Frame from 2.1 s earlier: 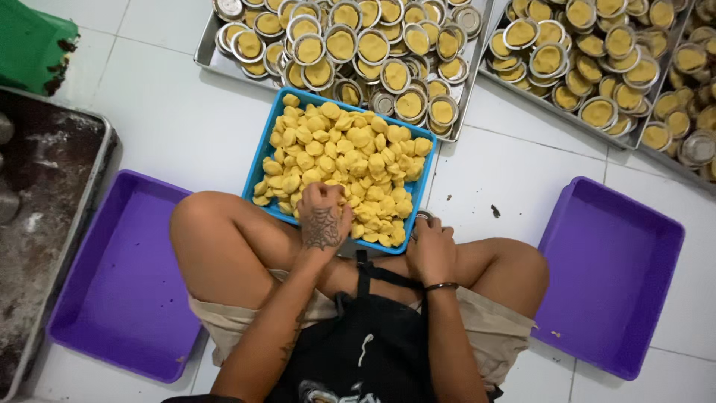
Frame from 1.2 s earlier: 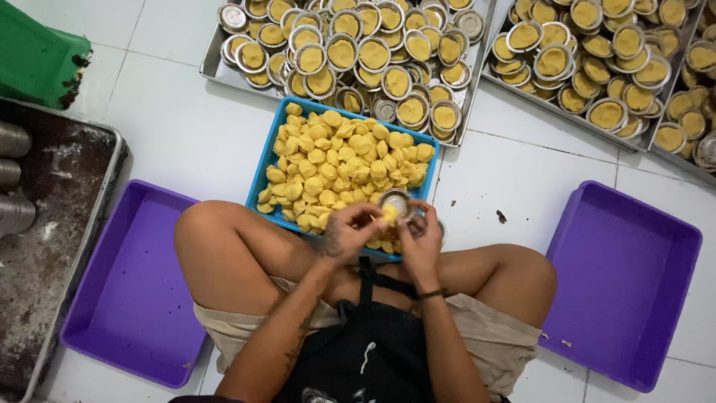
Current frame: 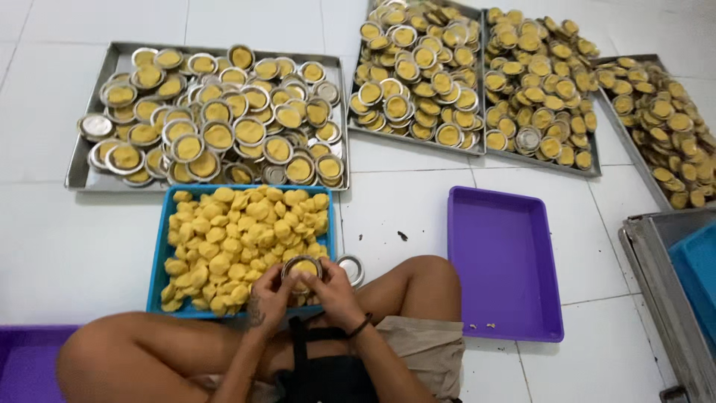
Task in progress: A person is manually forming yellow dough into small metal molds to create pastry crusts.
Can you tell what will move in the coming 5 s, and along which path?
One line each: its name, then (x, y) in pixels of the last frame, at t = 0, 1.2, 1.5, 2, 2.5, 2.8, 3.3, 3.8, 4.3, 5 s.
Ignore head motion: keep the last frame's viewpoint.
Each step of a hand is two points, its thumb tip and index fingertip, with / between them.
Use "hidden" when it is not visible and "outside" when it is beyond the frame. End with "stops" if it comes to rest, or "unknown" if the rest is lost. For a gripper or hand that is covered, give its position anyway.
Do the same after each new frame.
small round metal mold: (302, 272) (290, 276) (291, 283) (295, 276) (194, 176) hidden hidden hidden hidden hidden
yellow dough piece: (302, 271) (290, 276) (291, 283) (295, 276) (194, 176) hidden hidden hidden hidden hidden
small round metal mold: (349, 271) hidden hidden (341, 267) (342, 266) (353, 286) (348, 316) (323, 308) (317, 316) (321, 311)
yellow dough piece: hidden hidden hidden hidden hidden hidden hidden (303, 290) (314, 309) (321, 305)
left hand: (297, 273)/(299, 278) (285, 274)/(285, 283) (284, 271)/(285, 291) (289, 265)/(292, 272) (239, 260)/(242, 248) (254, 272)/(232, 253) (243, 269)/(224, 266) (309, 306)/(299, 287) (315, 320)/(309, 315) (312, 308)/(314, 301)
right hand: (305, 271)/(312, 274) (343, 274)/(342, 260) (349, 278)/(343, 260) (339, 283)/(346, 259) (333, 275)/(351, 250) (357, 293)/(354, 272) (368, 305)/(334, 313) (337, 301)/(318, 303) (324, 305)/(310, 308) (316, 312)/(312, 302)

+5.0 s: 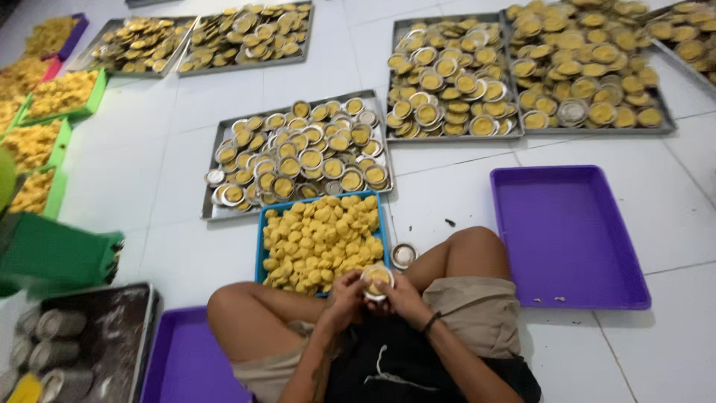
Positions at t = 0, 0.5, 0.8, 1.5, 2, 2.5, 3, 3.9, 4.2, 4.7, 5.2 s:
small round metal mold: (404, 255) (400, 254) (399, 259) (399, 258) (401, 254) (372, 284) (376, 282) hidden hidden hidden hidden
yellow dough piece: hidden hidden hidden hidden (334, 276) (368, 287) (372, 282) hidden hidden hidden hidden
small round metal mold: hidden hidden hidden hidden hidden (399, 263) (399, 263) (398, 261) (397, 259) (400, 263) (385, 262)
left hand: (371, 282)/(372, 277) (325, 262)/(314, 244) (328, 272)/(318, 261) (319, 275)/(318, 274) (346, 279)/(338, 264) (375, 296)/(364, 280) (377, 282)/(373, 277) (353, 277)/(337, 259) (345, 275)/(325, 255) (343, 271)/(335, 253) (323, 256)/(329, 249)
right hand: (373, 283)/(371, 278) (396, 267)/(391, 244) (391, 268)/(395, 242) (394, 273)/(398, 245) (387, 258)/(400, 249) (373, 275)/(364, 288) (368, 285)/(369, 289) (390, 271)/(397, 242) (390, 266)/(403, 245) (404, 251)/(404, 237) (388, 259)/(390, 257)

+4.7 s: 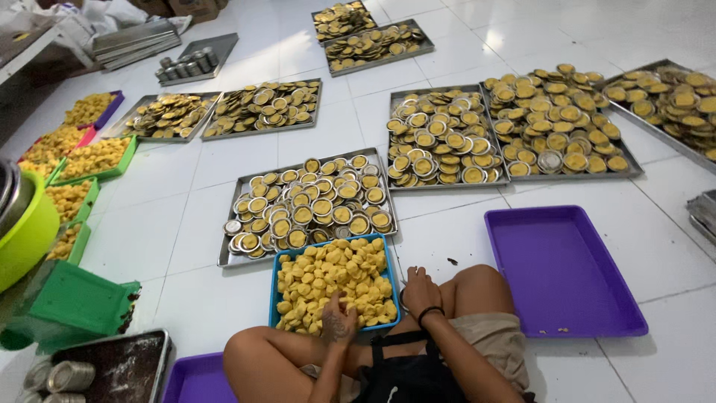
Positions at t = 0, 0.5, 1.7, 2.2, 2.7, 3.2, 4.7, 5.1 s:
small round metal mold: (407, 297) (393, 294) (378, 311) (383, 306) (377, 305) (381, 305) (369, 305) (366, 303)
yellow dough piece: hidden (341, 301) (356, 304) (352, 300) (373, 304) (380, 305) (370, 305) (367, 302)
left hand: (354, 306)/(346, 289) (335, 292)/(340, 286) (366, 299)/(364, 306) (357, 295)/(358, 289) (380, 312)/(382, 298) (386, 309)/(381, 296) (367, 305)/(370, 303) (365, 301)/(367, 298)
right hand: (410, 285)/(410, 273) (396, 292)/(398, 291) (374, 310)/(372, 303) (383, 301)/(377, 301) (376, 304)/(376, 314) (376, 302)/(379, 312) (372, 302)/(377, 312) (405, 308)/(406, 283)

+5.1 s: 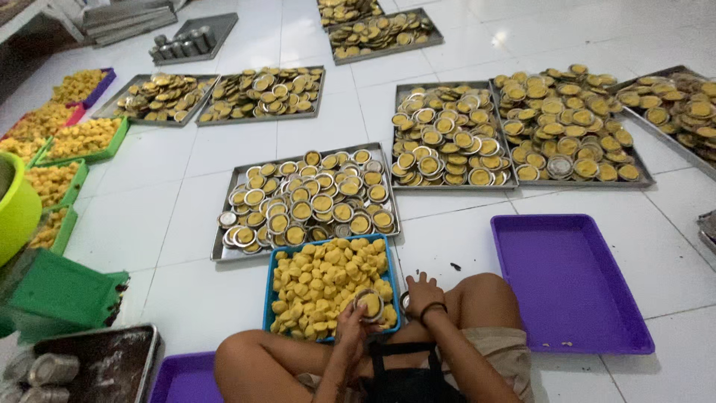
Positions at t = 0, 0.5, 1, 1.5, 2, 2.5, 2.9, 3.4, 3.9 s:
small round metal mold: (368, 306) (370, 303) (377, 306) (352, 234) hidden hidden hidden hidden hidden
yellow dough piece: (369, 305) (371, 303) (377, 306) (352, 234) hidden hidden hidden hidden hidden
small round metal mold: (409, 301) (413, 299) (397, 325) (392, 327) (392, 332) (394, 307) (386, 302) (379, 310) (386, 311)
yellow dough piece: hidden hidden hidden hidden hidden (351, 299) (354, 298) (377, 309) (386, 314)
left hand: (368, 303)/(369, 300) (374, 303)/(376, 299) (384, 310)/(382, 308) (370, 277)/(359, 263) (365, 314)/(355, 294) (359, 301)/(351, 296) (363, 300)/(352, 298) (388, 307)/(373, 310) (384, 304)/(383, 309)
right hand: (407, 312)/(409, 285) (416, 292)/(416, 271) (399, 322)/(398, 320) (395, 329)/(393, 328) (388, 332)/(394, 331) (397, 306)/(394, 302) (389, 300)/(386, 303) (380, 305)/(379, 321) (382, 303)/(383, 315)

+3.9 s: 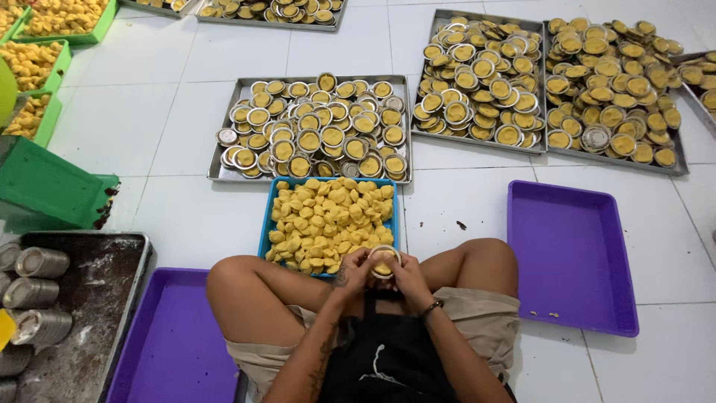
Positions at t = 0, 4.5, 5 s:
left hand: (383, 254)/(381, 259) outside outside

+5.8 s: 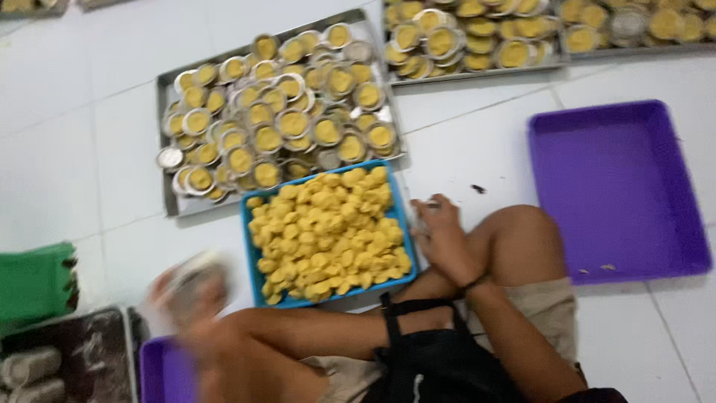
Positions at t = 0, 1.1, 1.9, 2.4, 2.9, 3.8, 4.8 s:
stack of metal molds: (196, 285) (425, 247) stops
small round metal mold: hidden (455, 265) (430, 250) (384, 306) (388, 305) hidden hidden
small round metal mold: hidden hidden hidden (430, 250) (430, 250) (427, 257) (382, 291)
yellow dough piece: hidden hidden hidden hidden hidden (337, 256) (382, 292)
left hand: (243, 272)/(214, 250) (315, 264)/(317, 244) (299, 275)/(278, 262) (402, 321)/(386, 312) (388, 317)/(386, 307) (368, 282)/(356, 259) (381, 297)/(378, 299)
right hand: (416, 236)/(414, 207) (464, 251)/(440, 251) (413, 266)/(434, 231) (396, 300)/(386, 305) (390, 309)/(381, 299) (425, 262)/(430, 259) (386, 297)/(384, 295)

